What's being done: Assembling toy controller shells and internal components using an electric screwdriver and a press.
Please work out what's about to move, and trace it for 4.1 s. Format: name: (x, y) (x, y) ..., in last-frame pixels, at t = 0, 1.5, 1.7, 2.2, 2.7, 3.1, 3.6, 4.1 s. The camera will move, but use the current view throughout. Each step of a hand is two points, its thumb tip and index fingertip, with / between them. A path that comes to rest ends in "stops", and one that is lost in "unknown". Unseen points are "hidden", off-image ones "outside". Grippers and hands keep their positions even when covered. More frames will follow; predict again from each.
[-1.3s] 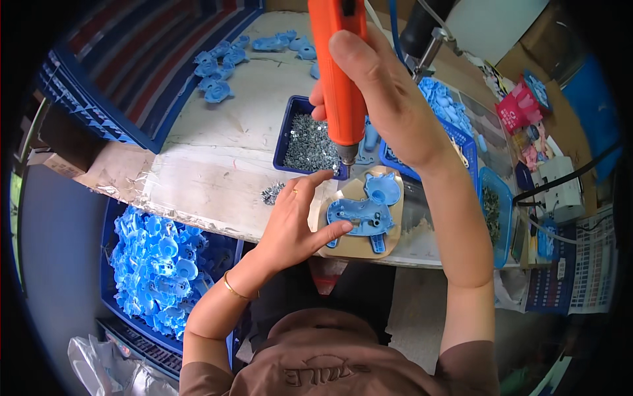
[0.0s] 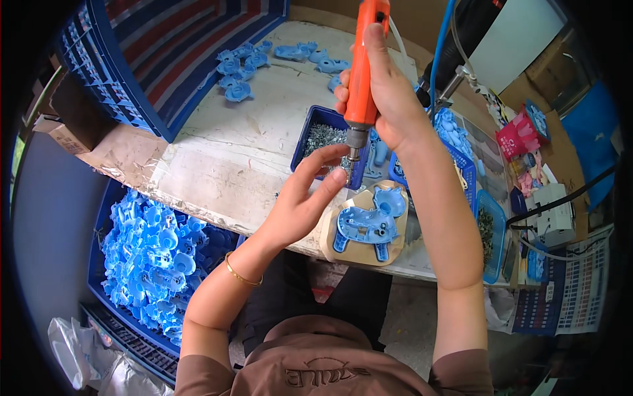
orange electric screwdriver: (364, 69) (391, 130) (385, 145) (388, 150) (392, 154) (395, 154) (402, 155) (401, 153)
blue animal-shaped toy shell: (371, 221) (374, 223) (369, 226) (364, 231) (364, 231) (364, 231) (364, 231) hidden
left hand: (345, 174)/(344, 150) (343, 232)/(344, 197) (349, 249)/(352, 220) (352, 255)/(356, 228) (352, 254)/(357, 228) unknown
right hand: (383, 25)/(349, 55) (450, 116)/(357, 130) (436, 138)/(348, 147) (435, 154)/(350, 163) (427, 151)/(354, 158) (432, 151)/(356, 169) (440, 159)/(360, 165) (441, 157)/(363, 164)

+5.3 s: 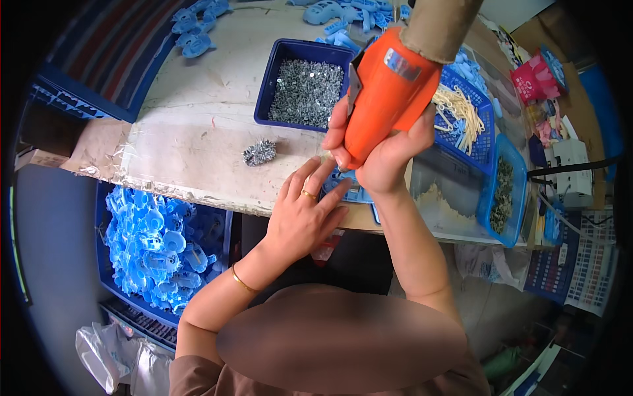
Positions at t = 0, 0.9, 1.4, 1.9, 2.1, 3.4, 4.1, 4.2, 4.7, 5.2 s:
orange electric screwdriver: (388, 96) outside stops
black auto-feed screwdriver with hoses: outside outside (506, 81) (501, 100) (495, 79) outside stops
beige assembly jig: (360, 214) (366, 178) (362, 176) (364, 179) (363, 176) (378, 170) (359, 180) stops
blue animal-shaped toy shell: (351, 188) (371, 175) (370, 173) (369, 172) (369, 172) hidden hidden hidden hidden hidden
blue toy leg piece: hidden hidden hidden hidden hidden (440, 109) (390, 157) (374, 159) (330, 183) (332, 194)
blue toy leg piece: hidden hidden hidden hidden hidden hidden (472, 67) (475, 68) (378, 195) (378, 210)
left hand: (342, 210)/(347, 183) (346, 220)/(360, 201) (358, 208)/(368, 189) (359, 206)/(367, 189) (359, 207)/(368, 195) (400, 188)/(430, 153) (352, 197)/(371, 184) (337, 199)/(354, 188) (307, 223)/(325, 214) (202, 73)/(194, 53)

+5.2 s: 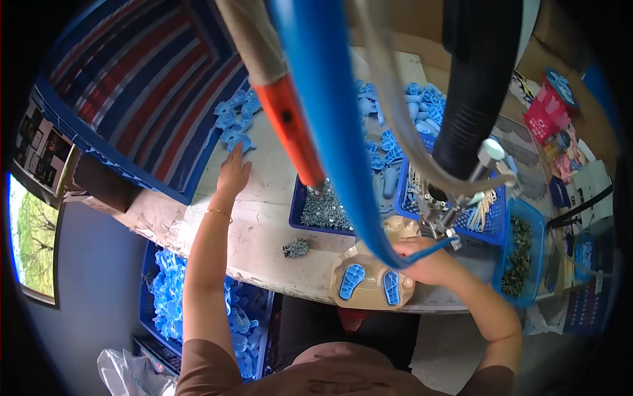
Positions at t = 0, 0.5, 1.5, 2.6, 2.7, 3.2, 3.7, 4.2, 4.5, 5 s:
blue animal-shaped toy shell: (235, 140) (215, 230) (381, 259) (378, 262) (377, 261) (386, 263) (376, 259) stops
thin blue linkage rod: hidden hidden hidden hidden hidden hidden (419, 290) (418, 285) (416, 287) (403, 293)
left hand: (248, 164)/(240, 146) (183, 245)/(196, 236) (349, 289)/(355, 247) (354, 284)/(362, 262) (353, 284)/(362, 263) (381, 290)/(395, 253) (395, 292)/(401, 288) (403, 285)/(400, 286) (403, 286)/(394, 284) (392, 291)/(390, 288)
right hand: (389, 268)/(390, 260) (368, 275)/(366, 260) (374, 289)/(362, 274) (440, 193)/(438, 191) (440, 193)/(438, 192) (425, 258)/(415, 248) (519, 224)/(523, 225) (459, 257)/(457, 251) (417, 278)/(413, 274) (407, 286)/(402, 283)

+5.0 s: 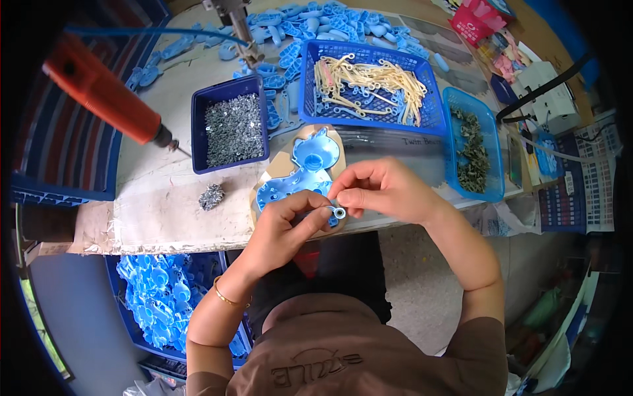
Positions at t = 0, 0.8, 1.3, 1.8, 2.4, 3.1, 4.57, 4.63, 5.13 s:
orange electric screwdriver: (104, 94) (104, 94) (104, 94) (70, 126) (239, 41) (230, 72) (253, 114) (247, 111) (91, 116)
blue animal-shaped toy shell: (299, 183) (303, 192) (301, 192) (311, 143) (288, 192) (288, 192) (295, 200) (297, 199) (310, 186)
thin blue linkage rod: (333, 211) (294, 191) (297, 190) (293, 191) (287, 192) (287, 192) hidden hidden hidden
left hand: (326, 214)/(324, 210) (286, 202)/(278, 181) (284, 202)/(279, 194) (276, 198)/(273, 184) (249, 144)/(241, 141) (283, 180)/(272, 169) (294, 197)/(274, 165) (295, 196)/(274, 166) (305, 222)/(303, 196)
right hand: (338, 201)/(332, 200) (321, 186)/(319, 174) (324, 196)/(322, 185) (95, 189)/(83, 96) (200, 91)/(199, 59) (197, 135)/(191, 107) (227, 171)/(227, 146) (221, 172)/(222, 145) unknown

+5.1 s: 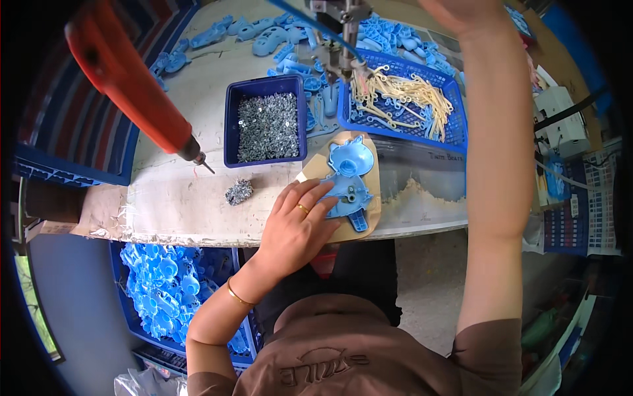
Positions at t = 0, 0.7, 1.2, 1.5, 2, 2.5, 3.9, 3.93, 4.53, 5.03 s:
black auto-feed screwdriver with hoses: (341, 20) (409, 80) (409, 97) (416, 99) (415, 97) (409, 103) (364, 4) outside outside outside
blue animal-shaped toy shell: (346, 190) (342, 188) (342, 184) (343, 178) (347, 187) (345, 188) (346, 182) (346, 186) hidden hidden
blue toy leg piece: (358, 221) (359, 220) (359, 220) (359, 220) (359, 220) (359, 220) (350, 226) (345, 231) hidden hidden
left hand: (332, 225)/(333, 199) (343, 220)/(346, 204) (342, 218)/(342, 204) (347, 196)/(345, 192) (347, 198)/(350, 184) (344, 197)/(348, 189) (328, 219)/(330, 207) (320, 226)/(321, 214) (196, 298)/(183, 272) (358, 241)/(373, 214)

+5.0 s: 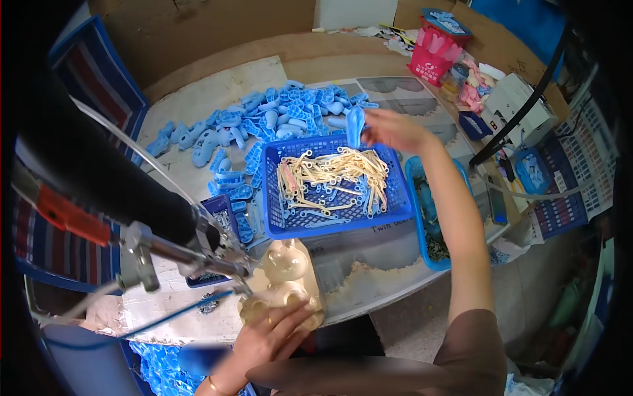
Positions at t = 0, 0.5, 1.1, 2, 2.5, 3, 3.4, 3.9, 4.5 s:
blue animal-shaped toy shell: (206, 148) (206, 148) (206, 148) (206, 148) (206, 148) (237, 133) (275, 117) (271, 305) (271, 297)
blue toy leg piece: (355, 127) (317, 274) (254, 314) (263, 319) (263, 319) (263, 319) (263, 319) (263, 319) hidden
blue toy leg piece: hidden hidden (358, 152) (306, 310) (306, 310) (306, 310) (306, 310) (306, 310) hidden
left hand: (305, 337)/(310, 314) (308, 306)/(310, 291) (255, 339)/(255, 329) (169, 245)/(170, 243) (176, 283)/(176, 281) (180, 292)/(181, 290) (198, 316)/(199, 312) (272, 343)/(274, 332) (272, 340)/(273, 331)
right hand: (360, 120)/(349, 125) (367, 147)/(363, 147) (362, 160)/(353, 145) (289, 210)/(289, 209) (220, 145)/(217, 140) (235, 149)/(231, 147) (275, 100)/(272, 96) (285, 256)/(273, 254) (300, 319)/(276, 310)

